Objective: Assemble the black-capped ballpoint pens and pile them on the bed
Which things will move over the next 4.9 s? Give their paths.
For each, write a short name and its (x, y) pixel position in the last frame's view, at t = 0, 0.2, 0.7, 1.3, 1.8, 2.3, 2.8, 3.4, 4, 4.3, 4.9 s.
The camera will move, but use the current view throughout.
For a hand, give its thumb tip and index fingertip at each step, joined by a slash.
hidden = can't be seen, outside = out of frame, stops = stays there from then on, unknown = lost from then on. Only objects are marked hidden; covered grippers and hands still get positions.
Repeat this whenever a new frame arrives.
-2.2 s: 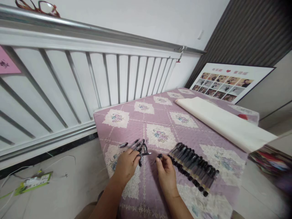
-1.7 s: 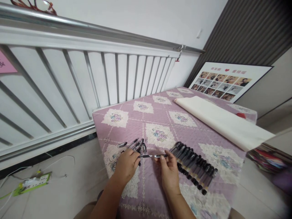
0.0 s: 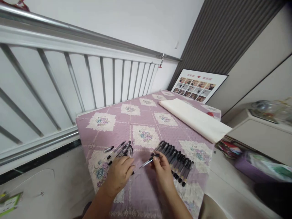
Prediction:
clear ballpoint pen with black grip: (146, 164) (167, 162) (181, 165) hidden hidden hidden hidden hidden hidden hidden hidden
black pen cap: (154, 159) (176, 154) (188, 155) hidden hidden hidden hidden hidden hidden hidden hidden
clear ballpoint pen with black grip: hidden hidden hidden hidden hidden hidden hidden (122, 157) (125, 158) (130, 163) (131, 165)
left hand: (133, 164)/(135, 160) (125, 159)/(128, 156) (121, 157)/(123, 154) (116, 154)/(119, 151) (118, 155)/(121, 156) (123, 161)/(122, 161) (122, 159)/(122, 159) (122, 160)/(121, 159) (125, 159)/(127, 160) (129, 164)/(130, 165) (128, 166)/(131, 167)
right hand: (154, 155)/(154, 151) (175, 151)/(175, 147) (187, 153)/(185, 150) (173, 154)/(171, 150) (132, 155)/(129, 153) (133, 162)/(132, 164) (137, 151)/(135, 149) (132, 141)/(133, 142) (142, 157)/(141, 155) (143, 158)/(141, 156) (139, 162)/(137, 161)

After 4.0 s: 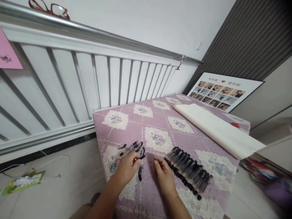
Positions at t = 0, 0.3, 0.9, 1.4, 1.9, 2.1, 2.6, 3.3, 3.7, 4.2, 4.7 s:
clear ballpoint pen with black grip: (138, 158) (142, 165) stops
left hand: (138, 160)/(139, 160) (142, 165)/(143, 167) (141, 167)/(143, 168) (141, 168)/(143, 168) (140, 167)/(143, 168) stops
right hand: (155, 160)/(153, 158) (156, 162)/(154, 159) (152, 164)/(150, 163) (152, 165)/(150, 162) (150, 165)/(149, 164) (150, 166)/(149, 164) (149, 165)/(149, 167) (148, 166)/(146, 165) (150, 165)/(148, 168) (149, 165)/(148, 161) (148, 165)/(148, 169)

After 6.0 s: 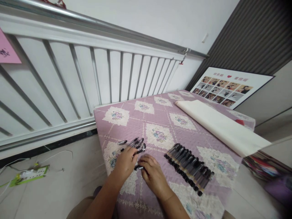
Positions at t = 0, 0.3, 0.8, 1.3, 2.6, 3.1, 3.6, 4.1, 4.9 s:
clear ballpoint pen with black grip: (137, 153) (138, 153) (143, 158) (145, 161) (149, 160) (153, 163) (190, 164) (197, 171) hidden
black pen cap: (138, 167) (145, 161) (162, 156) (159, 158) (160, 160) (163, 157) (201, 154) (206, 160) hidden
small silver pen tip: (144, 150) (145, 150) (150, 157) (152, 160) hidden hidden hidden hidden hidden
left hand: (136, 154)/(138, 154) (136, 155)/(139, 153) (142, 159)/(144, 159) (143, 162)/(146, 162) (144, 160)/(145, 163) (152, 169)/(151, 166) (139, 156)/(141, 155) (136, 153)/(138, 152) (132, 152)/(133, 152)
right hand: (145, 169)/(136, 164) (148, 164)/(145, 156) (159, 158)/(165, 151) (158, 158)/(162, 151) (157, 158)/(158, 155) (161, 157)/(165, 152) (196, 154)/(201, 148) (201, 160)/(203, 155) (147, 156)/(143, 152)

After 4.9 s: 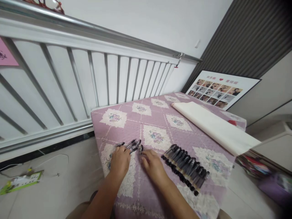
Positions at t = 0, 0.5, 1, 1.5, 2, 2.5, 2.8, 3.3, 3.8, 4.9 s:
clear ballpoint pen with black grip: hidden hidden (133, 152) (141, 158) (142, 162) stops
small silver pen tip: hidden hidden hidden (155, 159) (157, 160) (156, 162) (154, 162) (154, 163) (153, 163) (149, 164)
left hand: (130, 154)/(130, 154) (130, 156)/(130, 155) (130, 156)/(130, 156) (137, 160)/(139, 160) (139, 164)/(145, 162) (140, 166)/(146, 165) (140, 167)/(146, 165) (140, 167)/(146, 165) (139, 165)/(144, 164) (137, 163)/(141, 165)
right hand: (144, 157)/(140, 154) (132, 147)/(132, 149) (150, 160)/(148, 157) (155, 160)/(154, 158) (159, 160)/(159, 159) (156, 161)/(157, 159) (154, 162)/(154, 160) (154, 163)/(154, 161) (152, 164)/(151, 162) (148, 164)/(149, 168)

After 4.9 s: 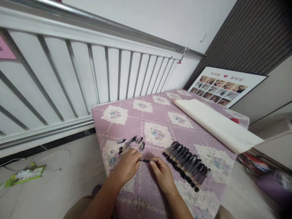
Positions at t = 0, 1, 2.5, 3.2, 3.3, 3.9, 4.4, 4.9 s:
clear ballpoint pen with black grip: (143, 161) (143, 160) (142, 160) (142, 160) (142, 160) (132, 148) (132, 147) (138, 156)
small silver pen tip: (151, 161) (150, 161) (150, 161) (150, 161) (150, 161) (139, 143) (139, 143) (146, 154)
black pen cap: (142, 146) (142, 146) (142, 146) (142, 146) (142, 146) (142, 146) (143, 146) (160, 154)
left hand: (138, 160)/(142, 161) (138, 159)/(142, 161) (138, 159)/(141, 161) (138, 159)/(141, 161) (138, 160)/(141, 161) (130, 150)/(132, 148) (131, 148)/(135, 147) (136, 157)/(139, 157)
right hand: (150, 161)/(150, 164) (149, 161)/(149, 164) (149, 161)/(149, 163) (150, 161)/(149, 160) (149, 161)/(148, 161) (148, 157)/(146, 157) (141, 148)/(140, 142) (157, 155)/(162, 150)

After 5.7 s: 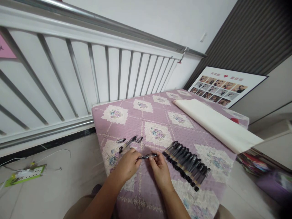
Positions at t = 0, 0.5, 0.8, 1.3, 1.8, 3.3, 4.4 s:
clear ballpoint pen with black grip: (142, 158) (145, 156) (145, 157) (145, 158) (145, 157) (196, 171) (202, 178)
black pen cap: (151, 156) (156, 155) (154, 156) (154, 156) (155, 156) (205, 165) (212, 174)
left hand: (139, 159)/(143, 160) (140, 157)/(143, 158) (139, 158)/(142, 159) (138, 158)/(140, 160) (140, 158)/(141, 160) (185, 181)/(184, 180) (191, 185)/(191, 184)
right hand: (150, 156)/(151, 152) (154, 155)/(156, 150) (151, 156)/(153, 151) (151, 157)/(152, 152) (152, 157)/(152, 151) (206, 162)/(199, 155) (214, 165)/(206, 160)

